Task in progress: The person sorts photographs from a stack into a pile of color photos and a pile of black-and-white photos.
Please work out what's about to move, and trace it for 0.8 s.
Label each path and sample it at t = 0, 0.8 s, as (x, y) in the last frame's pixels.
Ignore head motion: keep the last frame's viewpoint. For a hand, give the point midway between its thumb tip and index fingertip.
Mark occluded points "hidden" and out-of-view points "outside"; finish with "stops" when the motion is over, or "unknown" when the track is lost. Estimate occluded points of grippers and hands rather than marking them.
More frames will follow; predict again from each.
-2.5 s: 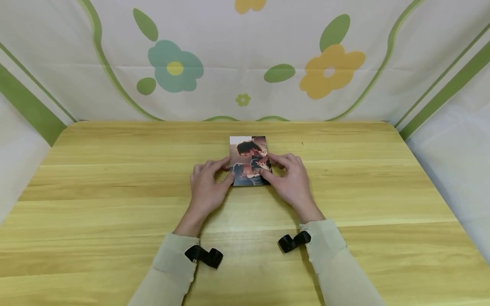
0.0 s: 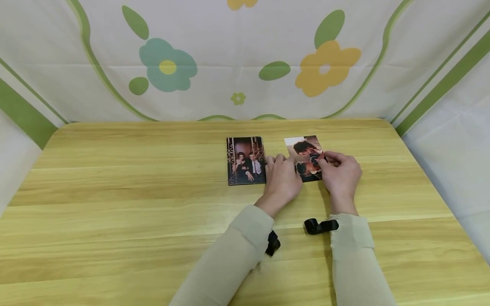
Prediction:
left hand: (298, 167) (283, 158)
right hand: (325, 156) (310, 147)

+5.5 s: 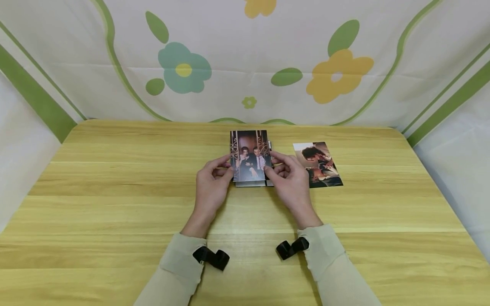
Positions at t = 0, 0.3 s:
color photo of two seated men: (250, 156) (260, 153)
left hand: (231, 163) (243, 163)
right hand: (267, 160) (280, 157)

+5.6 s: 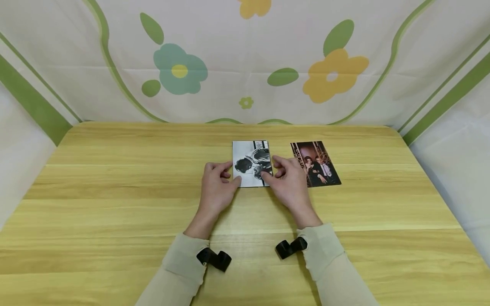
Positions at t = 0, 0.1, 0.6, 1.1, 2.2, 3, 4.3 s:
light black-and-white photo of two people: (253, 163) (252, 163) (252, 163) (251, 158) (206, 157) (186, 164) (186, 162)
left hand: (236, 171) (236, 171) (236, 171) (233, 165) (184, 161) (164, 167) (168, 158)
right hand: (268, 165) (267, 166) (266, 166) (266, 161) (221, 164) (201, 173) (207, 168)

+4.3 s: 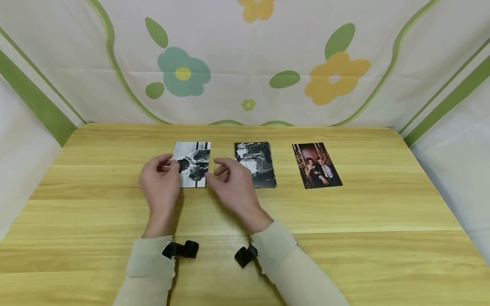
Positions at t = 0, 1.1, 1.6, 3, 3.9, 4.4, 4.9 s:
dark black-and-white photo: (255, 164) (255, 164) (255, 165) (255, 155) (230, 154) (201, 157) (181, 158)
left hand: (172, 160) (235, 170) (238, 171) (236, 161) (210, 157) (180, 157) (157, 159)
right hand: (209, 169) (275, 160) (266, 166) (270, 155) (246, 158) (217, 162) (196, 162)

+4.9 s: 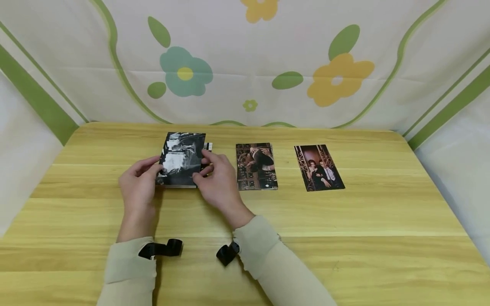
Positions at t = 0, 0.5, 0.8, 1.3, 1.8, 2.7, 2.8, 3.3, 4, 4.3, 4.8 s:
dark black-and-white photo: (182, 158) (188, 163) stops
left hand: (158, 159) (166, 166) (169, 168) (170, 169) (163, 164) (214, 161) (216, 163) (230, 169) (237, 172) stops
right hand: (197, 162) (203, 168) (204, 168) (205, 168) (201, 164) (276, 158) (283, 159) (282, 162) (276, 167) (274, 168) (271, 170)

